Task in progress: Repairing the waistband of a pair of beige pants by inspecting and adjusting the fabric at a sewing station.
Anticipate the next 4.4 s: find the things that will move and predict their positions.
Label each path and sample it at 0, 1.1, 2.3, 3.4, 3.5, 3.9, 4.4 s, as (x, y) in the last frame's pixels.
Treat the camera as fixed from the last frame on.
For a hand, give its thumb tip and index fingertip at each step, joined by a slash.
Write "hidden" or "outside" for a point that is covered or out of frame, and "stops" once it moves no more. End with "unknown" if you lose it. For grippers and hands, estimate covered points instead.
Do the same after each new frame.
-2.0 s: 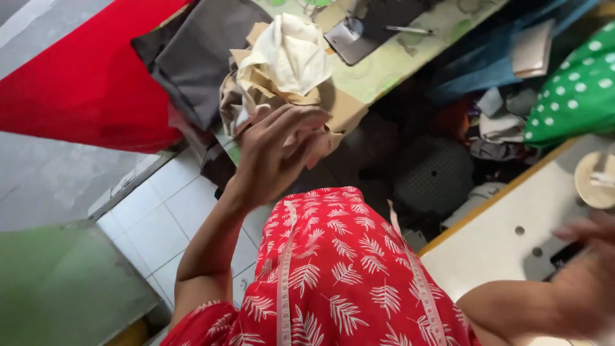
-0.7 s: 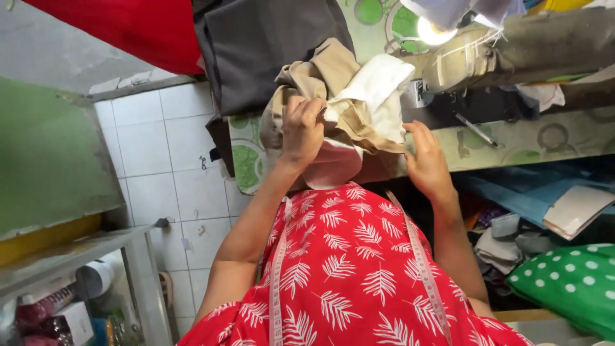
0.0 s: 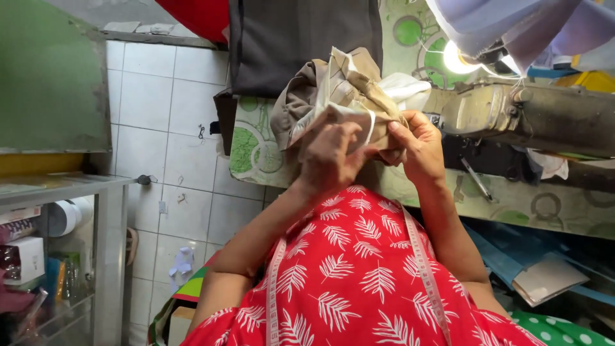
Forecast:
beige pants with white lining: (341, 108) (369, 116) (363, 120) (372, 116) (365, 114) (389, 109) (391, 116)
left hand: (375, 149)/(360, 130) (364, 125)/(376, 124) (409, 173)/(405, 170) (432, 150)/(432, 140) (416, 141)/(421, 126) (400, 141)/(401, 142) (389, 160)/(394, 140)
right hand: (391, 124)/(391, 120) (437, 131)/(434, 132) (400, 150)/(400, 146) (422, 143)/(428, 137) (421, 150)/(429, 143) (425, 150)/(421, 138) (401, 169)/(402, 153)

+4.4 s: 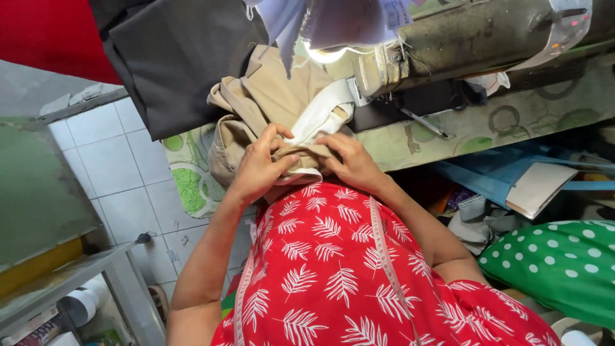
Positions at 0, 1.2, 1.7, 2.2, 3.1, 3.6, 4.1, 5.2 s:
beige pants with white lining: (279, 115) (295, 113) (288, 117) (268, 120) (256, 110) (252, 107) stops
left hand: (297, 160)/(292, 139) (280, 140)/(275, 129) (280, 144)/(275, 131) (291, 151)/(291, 139) (299, 117)/(298, 108) (298, 118)/(295, 108) (299, 119)/(297, 108) (304, 122)/(300, 111)
right hand: (322, 158)/(315, 144) (391, 91)/(392, 89) (388, 77)/(382, 78) (413, 106)/(413, 103) (319, 133)/(319, 127) (317, 132)/(316, 129) (315, 132)/(311, 129) (315, 130)/(312, 126)

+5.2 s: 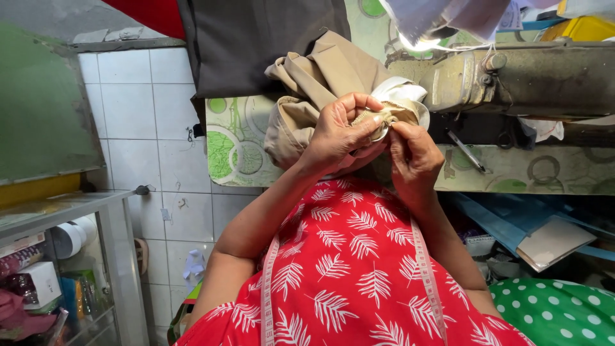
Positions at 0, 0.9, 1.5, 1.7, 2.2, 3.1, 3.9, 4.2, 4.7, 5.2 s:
beige pants with white lining: (332, 91) (332, 95) (329, 98) (325, 98) (326, 103) (343, 100) (331, 103) (329, 111) (312, 151) (311, 187)
red-handled seam ripper: (393, 128) (424, 132) (425, 121) (425, 117) (425, 108) hidden hidden hidden hidden hidden
left hand: (384, 120)/(381, 108) (366, 125)/(369, 100) (360, 131)/(349, 123) (347, 127)/(338, 121) (318, 109)/(318, 104) (338, 143)/(352, 143) (328, 143)/(335, 141) (327, 152)/(337, 150) (325, 186)/(337, 177) (335, 205)/(339, 202)
right hand: (393, 131)/(391, 126) (395, 119)/(403, 109) (358, 146)/(360, 143) (360, 139)/(360, 137) (397, 92)/(397, 97) (379, 112)/(381, 111) (424, 146)/(419, 135) (424, 147)/(421, 132) (427, 148)/(420, 137) (411, 168)/(402, 161)

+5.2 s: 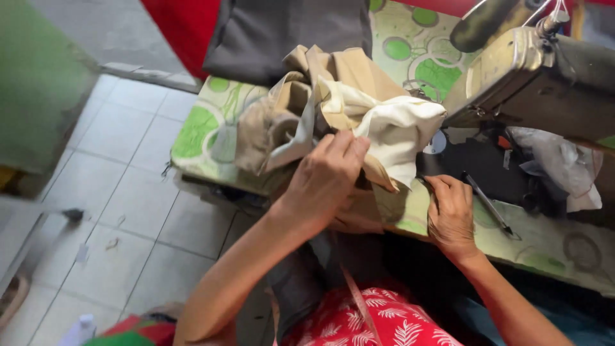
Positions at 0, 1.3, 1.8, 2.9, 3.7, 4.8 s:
beige pants with white lining: (332, 115) (341, 141) (364, 147) (406, 149) (388, 136) (360, 115)
red-handled seam ripper: hidden (469, 203) hidden (456, 185) stops
left hand: (349, 162)/(360, 146) (373, 176)/(388, 154) (381, 199)/(398, 172) (397, 191)/(427, 177) (413, 175)/(419, 158) (401, 154)/(405, 130)
right hand: (434, 191)/(427, 177) (384, 197)/(394, 192) (424, 198)/(413, 200) (425, 178)/(428, 179) (528, 170)/(527, 167) (514, 170)/(515, 166)

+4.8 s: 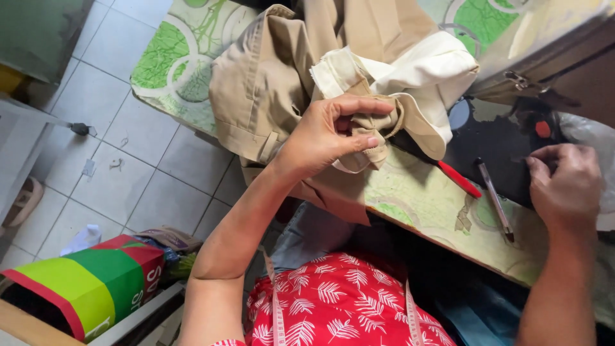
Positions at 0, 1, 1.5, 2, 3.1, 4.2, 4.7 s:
beige pants with white lining: (332, 82) (335, 66) (322, 65) (327, 72) (327, 75) stops
small razor blade: hidden (513, 159) (402, 141) (385, 143) stops
left hand: (381, 142)/(391, 108) (375, 136)/(387, 106) (374, 146)/(389, 114) (380, 151)/(399, 118) (378, 156)/(403, 120) stops
right hand: (536, 161)/(538, 156) (523, 166)/(528, 162) (414, 148)/(414, 140) (396, 144)/(394, 141) stops

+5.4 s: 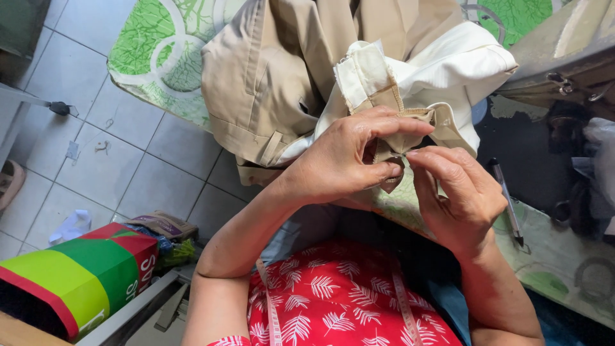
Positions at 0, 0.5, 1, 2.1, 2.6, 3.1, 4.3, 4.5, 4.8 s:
small razor blade: (405, 157) (407, 156) (405, 157) (404, 158) (468, 121) hidden (411, 140) stops
left hand: (391, 171)/(432, 130) (394, 171)/(434, 130) (391, 172)/(434, 131) (389, 174)/(434, 128) (386, 155)/(405, 109) (391, 151)/(412, 106) (394, 150)/(424, 127) stops
right hand: (418, 156)/(412, 157) (420, 156)/(415, 158) (419, 157)/(413, 159) (418, 158)/(415, 158) (456, 144)/(447, 135) (424, 120)/(432, 116) (421, 142)/(415, 145) stops

